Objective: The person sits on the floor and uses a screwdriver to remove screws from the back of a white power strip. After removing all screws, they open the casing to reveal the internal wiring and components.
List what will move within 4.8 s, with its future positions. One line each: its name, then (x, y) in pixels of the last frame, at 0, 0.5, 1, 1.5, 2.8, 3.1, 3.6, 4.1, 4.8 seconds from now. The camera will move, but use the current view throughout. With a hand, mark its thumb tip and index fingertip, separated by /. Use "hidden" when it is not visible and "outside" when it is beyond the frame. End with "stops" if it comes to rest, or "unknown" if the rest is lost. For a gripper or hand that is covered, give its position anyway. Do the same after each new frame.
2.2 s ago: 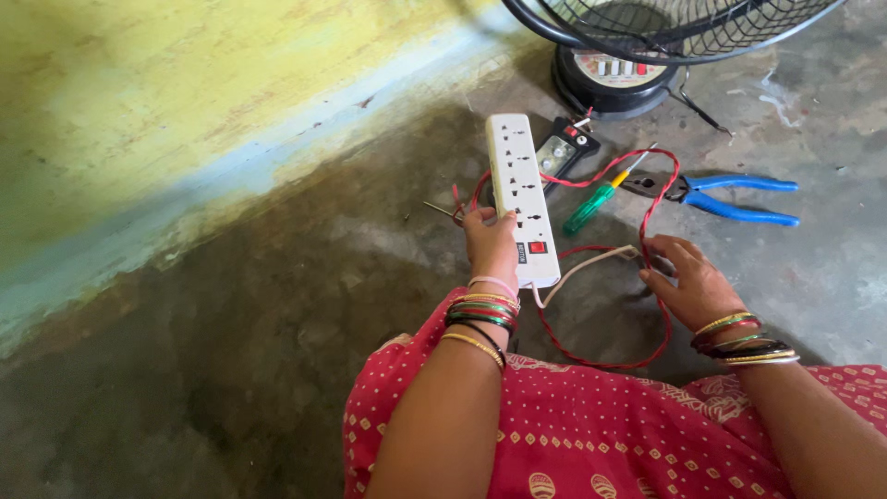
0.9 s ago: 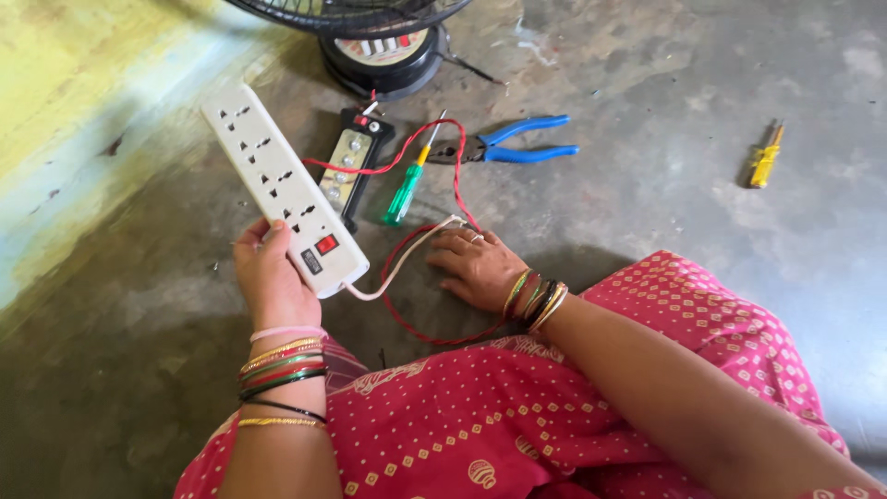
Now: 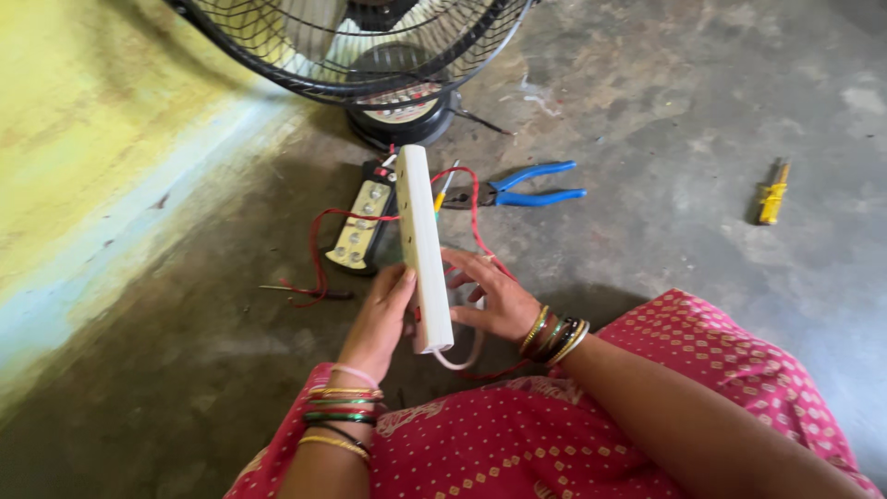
white power strip: (423, 249) (419, 244) (459, 246) (462, 241) (454, 252) (454, 251) (452, 255) (402, 242) (383, 245)
left hand: (410, 276)/(418, 269) (400, 278)/(426, 262) (410, 301)/(445, 279) (404, 300)/(423, 270) (415, 294)/(427, 277) (415, 291)/(428, 277) (414, 291)/(426, 278) (375, 275)/(386, 265) (364, 271)/(366, 261)
right hand: (455, 317)/(443, 253) (452, 299)/(446, 230) (517, 234)/(496, 192) (513, 238)/(495, 196) (505, 222)/(488, 212) (504, 223)/(488, 212) (497, 225)/(484, 214) (504, 219)/(505, 223) (496, 231)/(499, 233)

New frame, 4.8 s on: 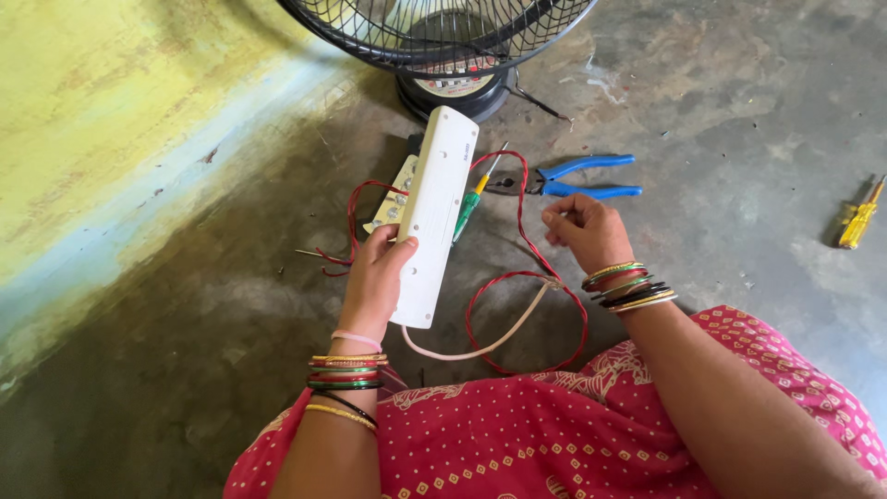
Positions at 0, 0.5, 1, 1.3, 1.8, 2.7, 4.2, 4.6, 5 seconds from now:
white power strip: (434, 216) (334, 198) (285, 207) (296, 202) (326, 205) (339, 200) (475, 261) stops
dark purple screwdriver: (330, 258) (330, 258) (330, 258) (342, 267) (446, 247) (383, 154) (569, 232) (517, 267) (509, 263)
red twisted wire: (520, 158) (520, 158) (520, 158) (520, 158) (520, 158) (393, 218) (385, 155) stops
green-handled screwdriver: (473, 198) (473, 198) (473, 198) (473, 198) (473, 198) (389, 180) (353, 193) stops
black and cream LED lamp: (396, 194) (396, 194) (396, 194) (396, 194) (396, 194) (311, 184) (307, 192) stops
left hand: (412, 238)/(414, 230) (328, 229)/(310, 220) (275, 234)/(262, 231) (285, 231)/(276, 228) (310, 231)/(300, 227) (326, 222)/(313, 211) (454, 274)/(445, 260) (434, 302)/(421, 262) (435, 301)/(427, 261)
right hand: (549, 216)/(550, 218) (545, 227)/(549, 226) (438, 243)/(431, 231) (386, 271)/(386, 251) (507, 249)/(507, 239) (409, 187)/(411, 183) (610, 238)/(617, 227) (541, 271)/(550, 254) (525, 280)/(534, 264)

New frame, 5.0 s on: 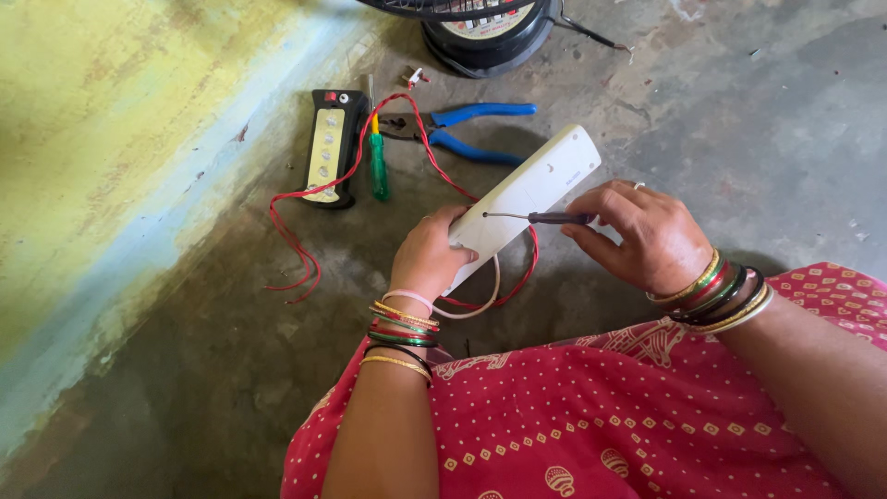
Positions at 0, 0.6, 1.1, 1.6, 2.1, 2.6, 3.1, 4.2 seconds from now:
right hand: (571, 231)/(580, 213) (566, 247)/(564, 230) (572, 245)/(562, 234) (575, 244)/(560, 234) (562, 247)/(566, 227) (560, 245)/(570, 224) (557, 248)/(580, 230) (563, 246)/(558, 230)

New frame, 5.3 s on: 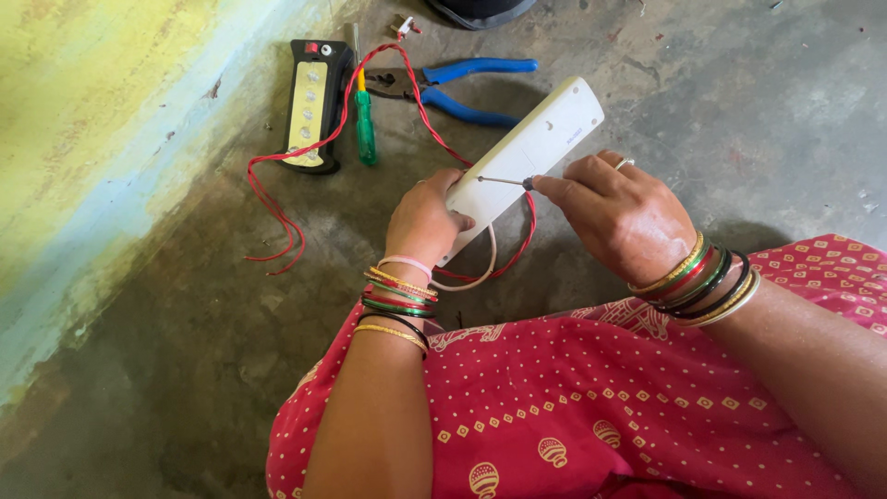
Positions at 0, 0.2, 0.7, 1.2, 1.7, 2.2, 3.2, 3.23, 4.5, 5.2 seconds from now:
dark purple screwdriver: (528, 183) (530, 179) (527, 186) (531, 186) (526, 188) (523, 189) (524, 186) (522, 187) (518, 201) (525, 191)
right hand: (575, 203)/(538, 181) (575, 204)/(538, 182) (561, 208)/(536, 175) (563, 218)/(535, 193) (561, 215)/(538, 191) (555, 216)/(535, 189) (542, 223)/(525, 204) (541, 226)/(523, 206) (538, 233)/(535, 215) (526, 205)/(534, 191)

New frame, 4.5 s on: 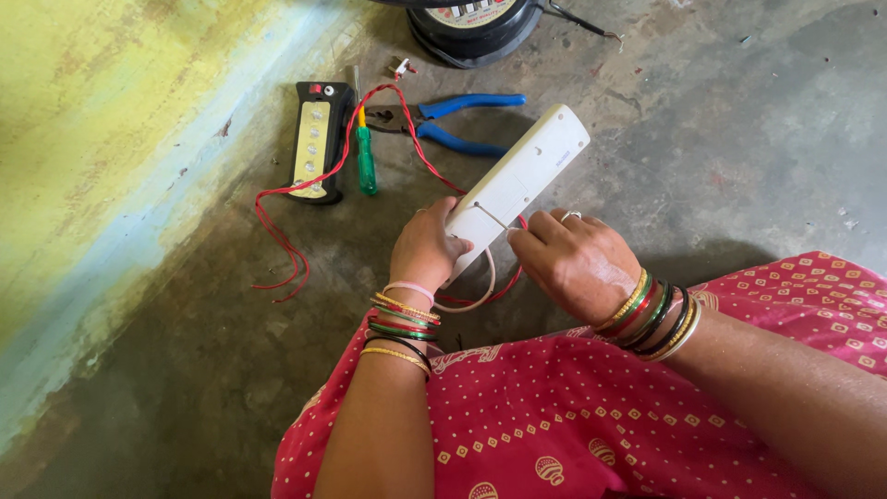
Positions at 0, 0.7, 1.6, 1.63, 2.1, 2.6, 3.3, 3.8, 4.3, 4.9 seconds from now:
right hand: (525, 257)/(522, 241) (514, 231)/(521, 218) (523, 234)/(513, 217) (526, 234)/(512, 215) (523, 242)/(504, 225) (527, 230)/(536, 223) (529, 237)/(507, 220) (530, 231)/(530, 226) (532, 231)/(528, 216) (544, 234)/(526, 229)

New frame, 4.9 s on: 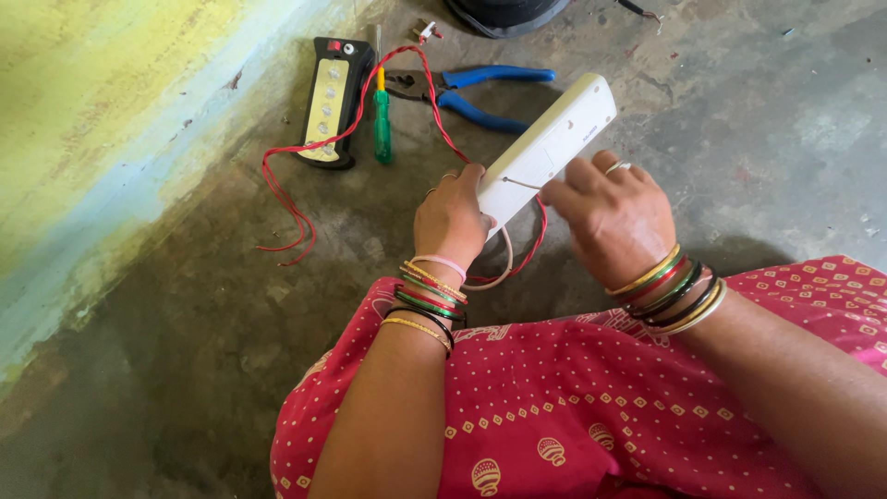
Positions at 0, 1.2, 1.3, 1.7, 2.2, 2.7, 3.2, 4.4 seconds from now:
white power strip: (534, 159) (534, 157) (533, 158) (532, 158) (536, 136) (554, 152) (525, 132) (498, 132)
dark purple screwdriver: (539, 189) (544, 189) (552, 194) (544, 185) (612, 150) (622, 151) hidden hidden
left hand: (491, 218)/(479, 174) (489, 218)/(479, 175) (489, 218)/(479, 175) (488, 218)/(479, 176) (467, 182)/(475, 155) (505, 211)/(486, 155) (497, 191)/(460, 153) (409, 162)/(376, 140)
right hand: (572, 208)/(555, 201) (555, 204)/(568, 194) (565, 198)/(567, 179) (571, 190)/(558, 185) (623, 159)/(619, 149) (630, 160)/(625, 147) (642, 140)/(636, 118) (545, 190)/(553, 182)

